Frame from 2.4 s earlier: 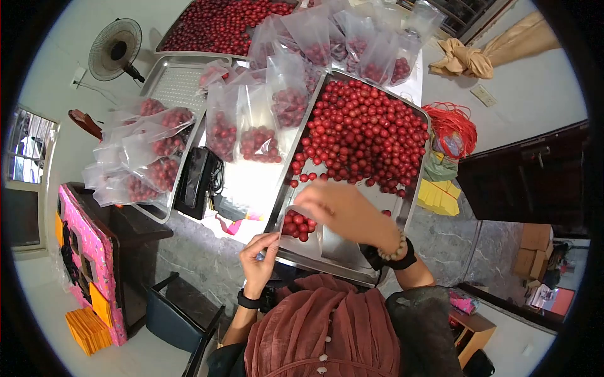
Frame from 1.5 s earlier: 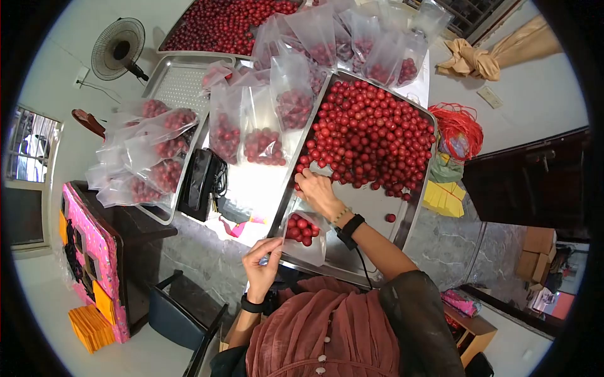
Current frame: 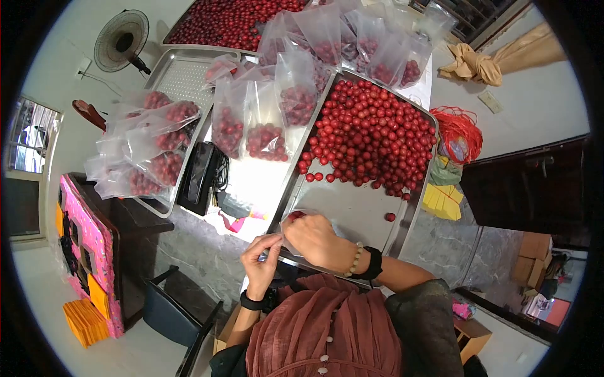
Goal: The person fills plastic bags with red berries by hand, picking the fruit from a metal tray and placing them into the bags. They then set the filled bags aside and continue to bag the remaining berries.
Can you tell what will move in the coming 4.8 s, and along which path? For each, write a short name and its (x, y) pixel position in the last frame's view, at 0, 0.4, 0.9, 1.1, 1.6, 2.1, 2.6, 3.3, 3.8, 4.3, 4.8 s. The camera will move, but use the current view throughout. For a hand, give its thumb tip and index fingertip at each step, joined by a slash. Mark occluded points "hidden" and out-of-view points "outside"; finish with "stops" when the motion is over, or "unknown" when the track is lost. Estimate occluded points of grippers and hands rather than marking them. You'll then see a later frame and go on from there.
clear plastic bag with red berries: (296, 226) (298, 229) (299, 232) (300, 231) (297, 232) (298, 232) (296, 231) (297, 236) (310, 227) stops
red berry: (330, 177) (330, 177) (330, 177) (330, 177) (330, 177) (330, 177) (330, 177) (330, 177) (330, 178) (329, 191) (326, 212)
right hand: (296, 239)/(295, 230) (297, 243)/(302, 238) (307, 241)/(295, 236) (306, 245)/(296, 239) (306, 245)/(296, 236) (309, 244)/(303, 233) (308, 244)/(304, 232) (307, 244)/(302, 238) (334, 177)/(331, 171) (327, 177)/(326, 172) (328, 218)/(325, 205)

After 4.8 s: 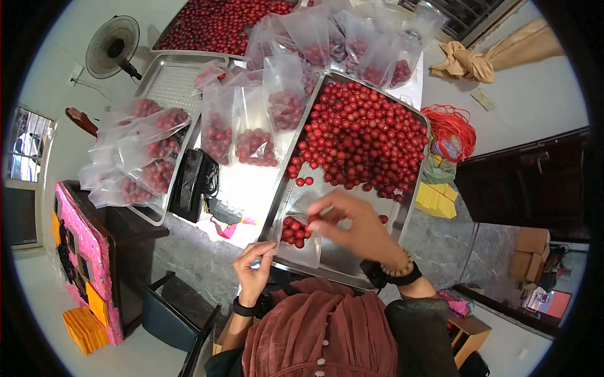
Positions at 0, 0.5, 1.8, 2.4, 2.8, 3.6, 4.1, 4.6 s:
clear plastic bag with red berries: (298, 235) (295, 227) (298, 236) (298, 234) (293, 227) (295, 235) (292, 235) (284, 216)
red berry: (309, 181) (309, 181) (307, 180) (315, 196) hidden hidden hidden hidden
left hand: (271, 251)/(273, 244) (270, 252)/(271, 246) (271, 252)/(272, 246) (271, 251)/(273, 244) (271, 252)/(273, 246) (272, 254)/(273, 247) (269, 253)/(270, 248) (258, 229)/(258, 229)
right hand: (315, 225)/(312, 212) (288, 249)/(284, 240) (309, 184)/(306, 176) (318, 201)/(314, 189) (294, 252)/(291, 243) (306, 234)/(306, 218) (306, 220)/(306, 217) (302, 224)/(296, 207)

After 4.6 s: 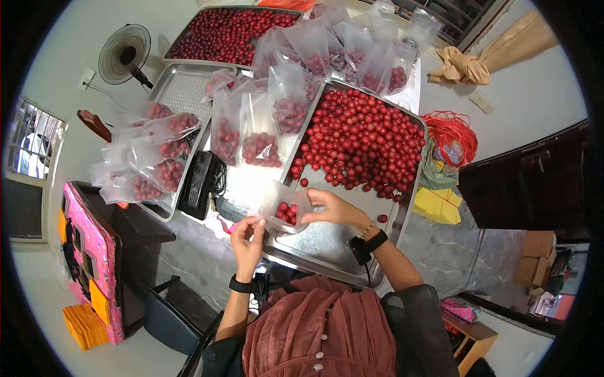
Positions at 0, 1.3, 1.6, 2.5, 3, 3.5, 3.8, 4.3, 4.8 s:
clear plastic bag with red berries: (286, 210) (288, 224) (291, 230) (284, 225) (284, 222) (289, 224) (296, 232) stops
red berry: (304, 182) (304, 182) (304, 182) (288, 241) hidden hidden hidden hidden hidden
left hand: (262, 222)/(262, 222) (265, 236)/(265, 234) (269, 242)/(269, 239) stops
right hand: (303, 216)/(297, 202) (314, 201)/(310, 200) (305, 190)/(310, 179) (292, 248)/(281, 236) (287, 243)/(287, 237) (291, 245)/(292, 242) (293, 216)/(289, 210) (299, 177)/(303, 166) (294, 175)/(299, 165)

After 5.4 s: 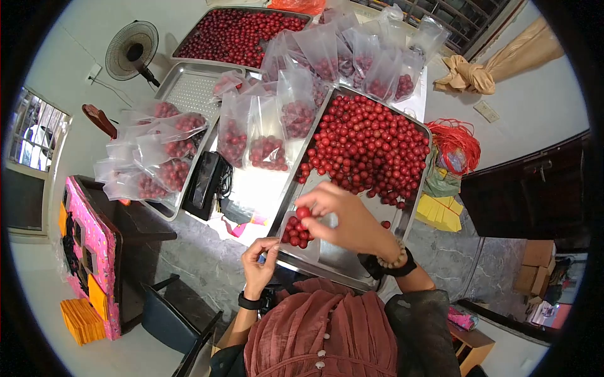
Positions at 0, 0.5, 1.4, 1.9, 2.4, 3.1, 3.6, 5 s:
left hand: (276, 246)/(277, 243) (277, 248)/(278, 245) (275, 246)/(275, 242) (276, 246)/(276, 243) (277, 246)/(277, 243) (277, 246)/(278, 244) (277, 246)/(277, 243) (292, 213)/(284, 195)
right hand: (307, 220)/(301, 205) (294, 245)/(294, 237) (303, 215)/(299, 210) (303, 181)/(312, 173) (300, 182)/(309, 172) (307, 186)/(309, 175) (299, 246)/(297, 240) (305, 206)/(308, 208)

